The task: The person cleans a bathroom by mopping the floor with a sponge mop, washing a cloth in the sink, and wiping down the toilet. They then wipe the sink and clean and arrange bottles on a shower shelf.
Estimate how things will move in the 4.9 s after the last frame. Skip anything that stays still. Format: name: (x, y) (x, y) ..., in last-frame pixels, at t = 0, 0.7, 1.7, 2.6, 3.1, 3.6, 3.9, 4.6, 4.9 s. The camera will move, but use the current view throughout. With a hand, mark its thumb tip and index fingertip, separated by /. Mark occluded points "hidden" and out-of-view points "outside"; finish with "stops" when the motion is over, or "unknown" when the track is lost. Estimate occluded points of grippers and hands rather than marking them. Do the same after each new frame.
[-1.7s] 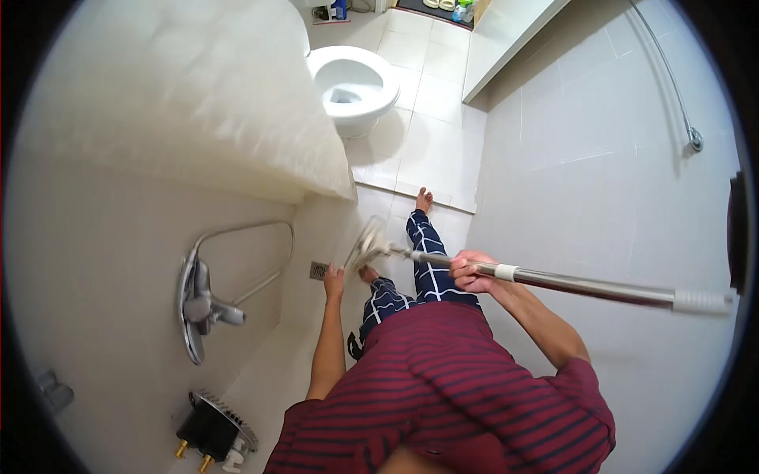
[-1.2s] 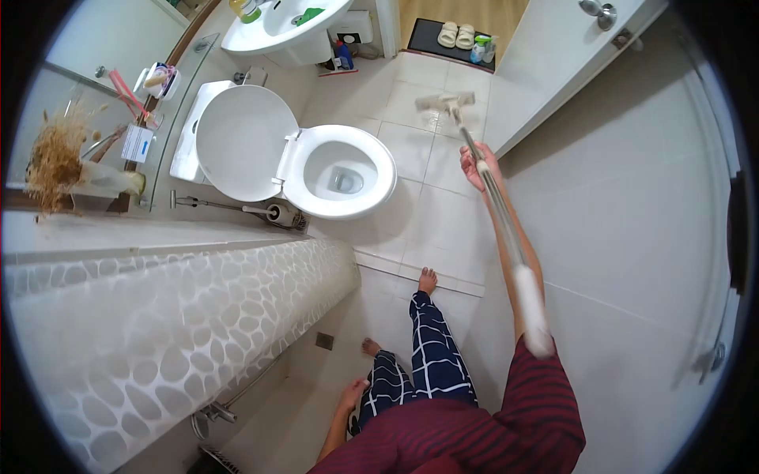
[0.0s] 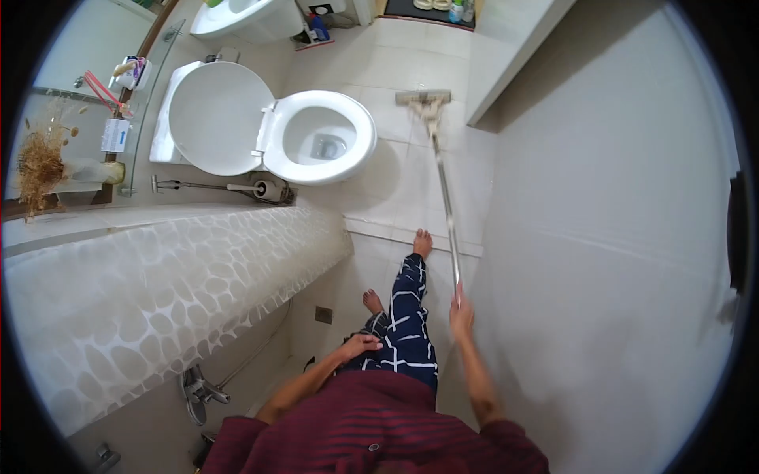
sponge mop with metal handle: (444, 184) (428, 253) (411, 129) (441, 248) (445, 261) (448, 275) (473, 211) (488, 187) (475, 308)
white door with round knob: (510, 50) (510, 50) (510, 50) (510, 50) (510, 50) (496, 40) outside outside outside
left hand: (380, 345)/(381, 348) (370, 355)/(370, 363) (398, 320)/(402, 330) (378, 260)/(374, 255) unknown
right hand: (455, 298)/(462, 282) (439, 399)/(448, 385) (461, 234)/(462, 214) (429, 397)/(443, 387) unknown

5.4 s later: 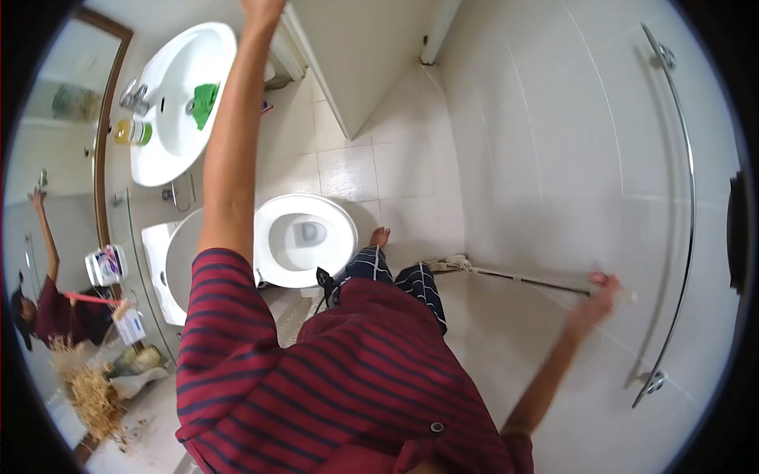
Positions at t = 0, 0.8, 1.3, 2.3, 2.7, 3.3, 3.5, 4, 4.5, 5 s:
sponge mop with metal handle: (512, 277) (472, 43) (478, 15) (486, 18) (496, 23) (506, 71) stops
white door with round knob: (362, 53) (361, 1) outside outside outside (322, 12) (325, 34) (324, 39) (320, 44) (308, 21)
left hand: outside outside outside outside outside (205, 37)/(178, 46) (210, 51)/(187, 61) (207, 53)/(187, 61) (203, 51)/(187, 56) (184, 27)/(172, 31)
right hand: (614, 273)/(606, 271) outside outside outside outside (417, 78)/(416, 71) (416, 74)/(419, 64) (412, 81)/(410, 73) (402, 81)/(403, 78) (408, 95)/(409, 94)

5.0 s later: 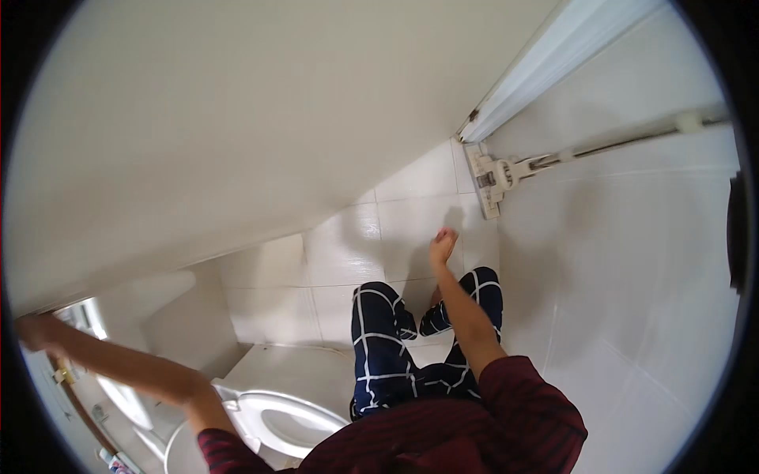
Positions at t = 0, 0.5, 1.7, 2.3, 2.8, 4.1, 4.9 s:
green cleaning cloth: (125, 325) (125, 325) (125, 325) (128, 308) (98, 320) (99, 350) (86, 308)
left hand: (29, 305)/(26, 297) (126, 469)/(105, 451) (43, 324)/(40, 317) (112, 291)/(116, 282) (88, 327)/(91, 328) (59, 339)/(60, 337) (78, 303)/(86, 310)
right hand: (440, 232)/(442, 230) (439, 416)/(443, 411) (91, 305)/(94, 299) (84, 332)/(90, 332) (85, 325)/(93, 314) (103, 339)/(105, 327) (77, 304)/(91, 314)

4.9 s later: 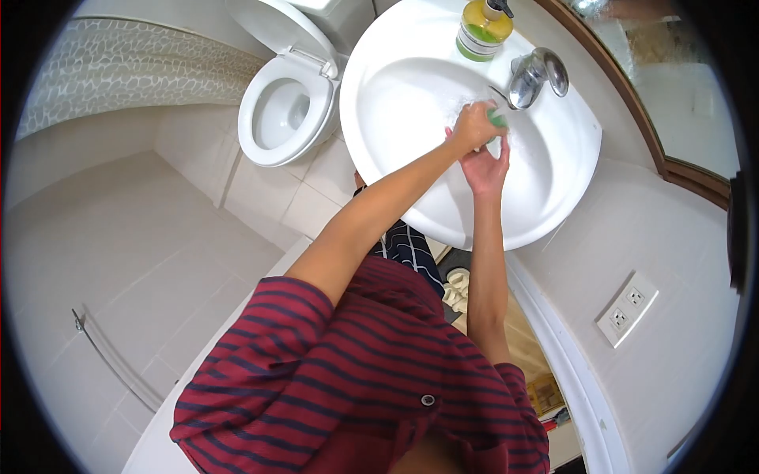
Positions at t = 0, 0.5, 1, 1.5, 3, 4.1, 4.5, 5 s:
green cleaning cloth: (495, 118) (463, 144) (463, 185) (438, 156) (181, 102) (236, 36) (193, 88) (284, 50)
white toilet lid: (285, 26) (285, 26) (285, 26) (285, 26) (285, 26) (266, 29) (257, 70) (268, 112)
left hand: (504, 129)/(494, 116) (461, 104)/(465, 106) (485, 133)/(467, 147) (455, 132)/(458, 141) (171, 96)/(176, 92) (227, 5)/outside (192, 84)/(189, 83) (190, 134)/(198, 134)
right hand: (500, 140)/(482, 129) (507, 142)/(489, 133) (431, 180)/(439, 185) (441, 150)/(443, 156) (412, 130)/(422, 107) (252, 21)/(250, 15) (204, 105)/(194, 87) (284, 56)/(286, 50)

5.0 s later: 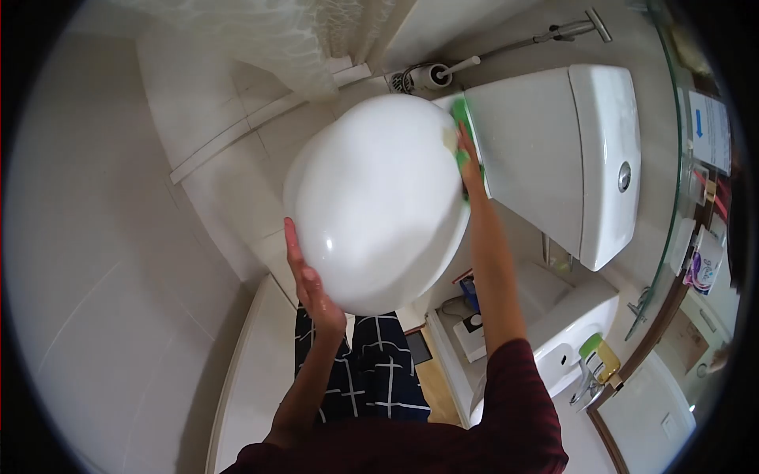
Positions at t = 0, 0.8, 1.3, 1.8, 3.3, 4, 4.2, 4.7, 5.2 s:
green cleaning cloth: (463, 130) (472, 177) (342, 298) (580, 319) (444, 123) (473, 161) (463, 141) (341, 223) (621, 312)
white toilet lid: (379, 201) (370, 200) (386, 192) (507, 174) (555, 174) stops
left hand: (306, 272)/(286, 226) (280, 272)/(280, 223) (262, 286)/(298, 230) (614, 291)/(559, 170) (265, 321)/(264, 312) (289, 314)/(288, 305) (297, 315)/(295, 306) (282, 315)/(281, 304) (658, 218)/(665, 182)
right hand: (455, 137)/(456, 122) (444, 184)/(458, 165) (365, 320)/(345, 299) (593, 334)/(589, 302) (407, 108)/(424, 99) (456, 171)/(449, 147) (455, 161)/(455, 145) (327, 231)/(331, 220) (634, 326)/(634, 302)

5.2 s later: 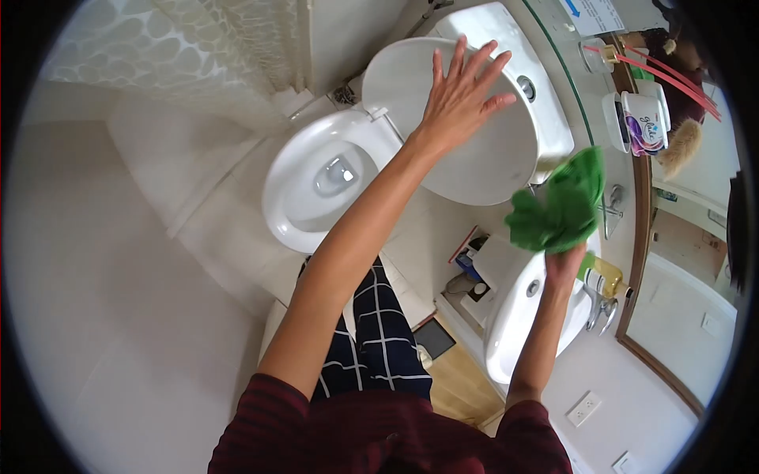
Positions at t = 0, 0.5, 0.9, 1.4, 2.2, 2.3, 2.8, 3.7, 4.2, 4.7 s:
green cleaning cloth: (560, 207) (497, 43) (392, 52) (442, 107) (379, 56) (389, 97) (516, 186) (433, 152) (426, 275) (527, 335)
white toilet lid: (451, 121) (346, 178) (326, 188) (319, 193) (307, 193) (306, 195) (324, 187) (368, 183) (475, 165) (575, 266)
left hand: (507, 92)/(500, 59) (327, 178)/(314, 166) (276, 204)/(270, 189) (264, 221)/(260, 208) (255, 226)/(254, 212) (254, 228)/(253, 214) (277, 217)/(273, 203) (321, 199)/(317, 187) (482, 105)/(458, 66) (598, 358)/(611, 369)
right hand: (581, 215)/(573, 193) (462, 16)/(484, 0) (399, 75)/(382, 51) (459, 127)/(434, 100) (391, 88)/(369, 67) (400, 118)/(385, 103) (535, 189)/(535, 177) (436, 166)/(433, 153) (434, 291)/(435, 279) (551, 323)/(547, 317)

